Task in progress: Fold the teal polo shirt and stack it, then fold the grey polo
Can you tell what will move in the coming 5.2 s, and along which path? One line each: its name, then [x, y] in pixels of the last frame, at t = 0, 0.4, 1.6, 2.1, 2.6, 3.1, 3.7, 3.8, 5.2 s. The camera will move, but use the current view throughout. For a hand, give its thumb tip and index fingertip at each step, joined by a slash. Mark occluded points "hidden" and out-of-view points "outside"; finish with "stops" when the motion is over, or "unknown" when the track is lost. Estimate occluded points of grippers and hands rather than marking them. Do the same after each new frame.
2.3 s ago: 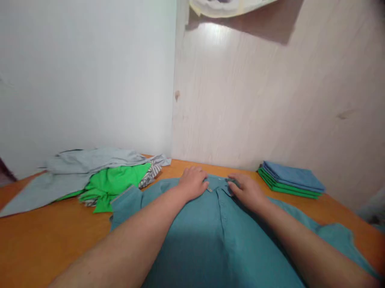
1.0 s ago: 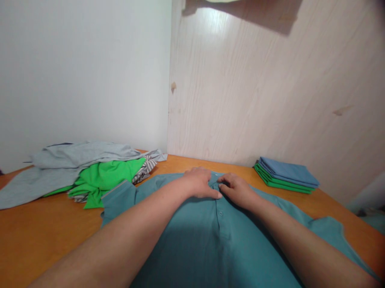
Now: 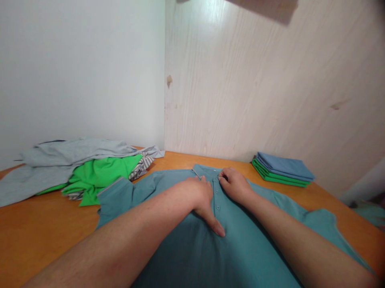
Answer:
left hand: [223, 238]/[213, 184] [225, 238]/[214, 184] [223, 238]/[215, 186] [226, 236]/[214, 187] [224, 236]/[218, 185] [220, 233]/[220, 188] [203, 182]/[206, 181] [203, 182]/[205, 181] [209, 179]/[205, 181]
right hand: [221, 178]/[221, 180] [220, 179]/[219, 179] [215, 183]/[213, 186] [217, 180]/[216, 180] [221, 181]/[220, 183] [221, 181]/[220, 183] [218, 182]/[214, 182] stops

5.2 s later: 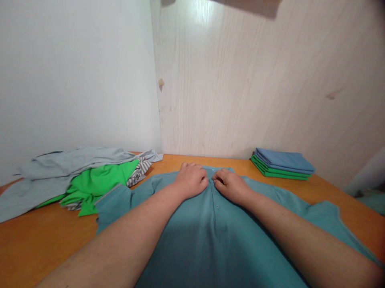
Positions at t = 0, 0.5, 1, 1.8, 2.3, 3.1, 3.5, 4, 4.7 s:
left hand: [207, 179]/[204, 182] [213, 186]/[212, 182] [215, 186]/[215, 180] [215, 186]/[214, 180] [215, 186]/[214, 180] [193, 165]/[195, 167] [180, 161]/[180, 161] [186, 171]/[185, 173] [193, 171]/[191, 171]
right hand: [217, 181]/[214, 182] [237, 164]/[235, 165] [239, 168]/[237, 170] [248, 173]/[249, 174] unknown

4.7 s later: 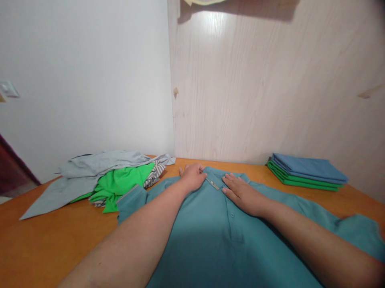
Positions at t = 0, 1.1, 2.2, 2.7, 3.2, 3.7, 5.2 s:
left hand: [205, 175]/[204, 175] [221, 182]/[223, 180] [226, 191]/[233, 189] [226, 191]/[233, 189] [234, 196]/[233, 189] [234, 196]/[233, 189] [222, 189]/[233, 188]

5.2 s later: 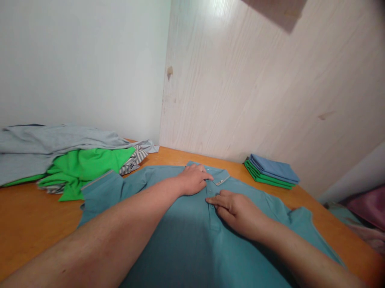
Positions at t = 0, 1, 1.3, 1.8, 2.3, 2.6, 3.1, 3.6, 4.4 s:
left hand: [204, 182]/[214, 182] [216, 192]/[214, 182] [217, 194]/[214, 181] [218, 197]/[214, 182] [218, 195]/[214, 182] [219, 191]/[215, 182] [212, 197]/[214, 181] [204, 181]/[213, 181] [212, 188]/[211, 182]
right hand: [218, 208]/[205, 202] [219, 205]/[208, 204] [219, 208]/[209, 207] [224, 227]/[216, 231] [220, 252]/[215, 242] [222, 252]/[219, 243] stops

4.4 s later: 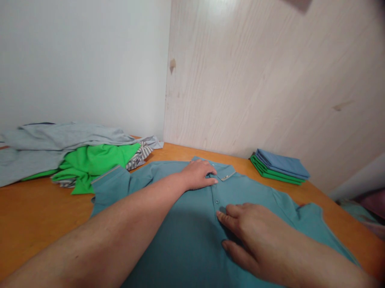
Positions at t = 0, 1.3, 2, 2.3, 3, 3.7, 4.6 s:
teal polo shirt: [220, 234] [218, 233] [215, 243] [215, 253] [214, 275] [211, 272] [208, 265]
left hand: [217, 182]/[216, 177] [217, 183]/[215, 176] [208, 179]/[201, 176] [205, 216]/[190, 191] [127, 161]/[136, 158] [102, 170]/[102, 171] [107, 186]/[98, 187]
right hand: [228, 245]/[225, 236] [228, 242]/[223, 209] [228, 244]/[225, 210] [226, 243]/[224, 209] [218, 219]/[223, 200] stops

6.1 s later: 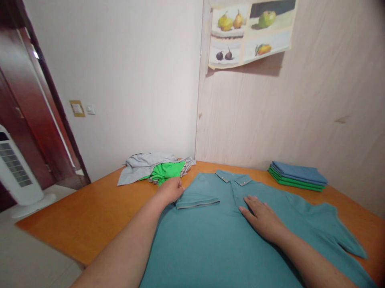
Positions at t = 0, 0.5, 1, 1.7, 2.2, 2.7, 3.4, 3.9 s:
left hand: [183, 190]/[182, 190] [203, 204]/[200, 192] [180, 188]/[177, 192] [188, 198]/[186, 199] [209, 181]/[207, 179] [217, 183]/[205, 176] [226, 190]/[213, 181] [231, 193]/[220, 184]

